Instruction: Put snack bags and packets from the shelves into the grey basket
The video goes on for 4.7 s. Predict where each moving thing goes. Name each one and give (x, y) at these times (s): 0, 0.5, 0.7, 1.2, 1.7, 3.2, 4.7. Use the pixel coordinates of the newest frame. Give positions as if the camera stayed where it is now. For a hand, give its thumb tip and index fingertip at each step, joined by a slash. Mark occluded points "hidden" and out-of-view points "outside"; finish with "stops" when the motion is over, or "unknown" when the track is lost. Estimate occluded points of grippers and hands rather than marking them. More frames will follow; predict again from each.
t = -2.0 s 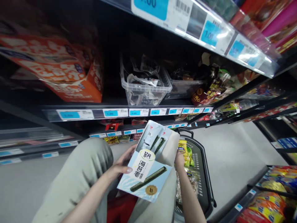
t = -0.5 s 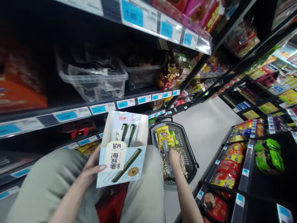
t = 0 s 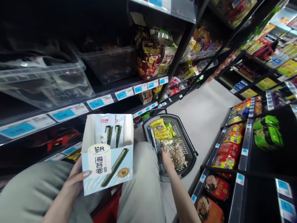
light blue seaweed roll box: (108, 155) (108, 155) (108, 155) (112, 157) (105, 162) (111, 162) hidden
pale blue seaweed roll packet: (158, 151) (156, 145) (155, 142) hidden hidden (151, 136) (151, 136)
pale blue seaweed roll packet: (106, 131) (106, 131) (106, 131) (112, 138) (108, 135) (167, 146) (159, 148)
pale blue seaweed roll packet: (119, 131) (119, 131) (119, 131) (123, 136) hidden (124, 139) hidden
right hand: (163, 154)/(161, 152) (162, 155)/(159, 152) (161, 156)/(160, 149) (138, 146)/(138, 142) (105, 140)/(117, 134) (165, 147)/(165, 148) (160, 159)/(164, 153)

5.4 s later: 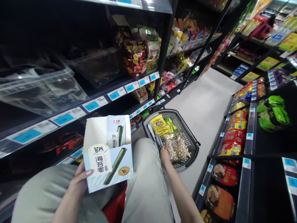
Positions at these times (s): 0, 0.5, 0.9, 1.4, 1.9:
light blue seaweed roll box: (108, 155) (112, 153) (114, 153) (102, 150) (96, 143)
pale blue seaweed roll packet: (117, 132) (119, 132) (121, 134) (115, 119) (152, 85)
left hand: (95, 167)/(96, 153) (95, 167)/(97, 151) (91, 178)/(97, 145) (102, 171)/(82, 152) (97, 167)/(74, 150)
right hand: (164, 153)/(163, 148) (164, 159)/(165, 150) (139, 143)/(139, 139) (109, 131)/(114, 131) (153, 92)/(161, 83)

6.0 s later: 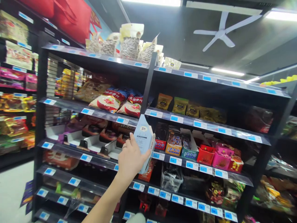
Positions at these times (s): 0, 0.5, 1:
light blue seaweed roll box: (144, 142) (148, 136) (144, 133)
left hand: (148, 146)/(131, 133) (155, 140)/(138, 130) (149, 141)/(134, 130)

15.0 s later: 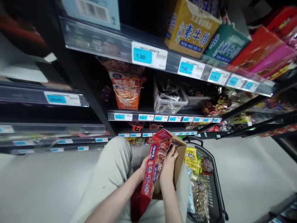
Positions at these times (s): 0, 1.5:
dark red vegetarian steak packet: (173, 149) (166, 160)
right hand: (167, 154)/(171, 144) (176, 155)/(172, 154)

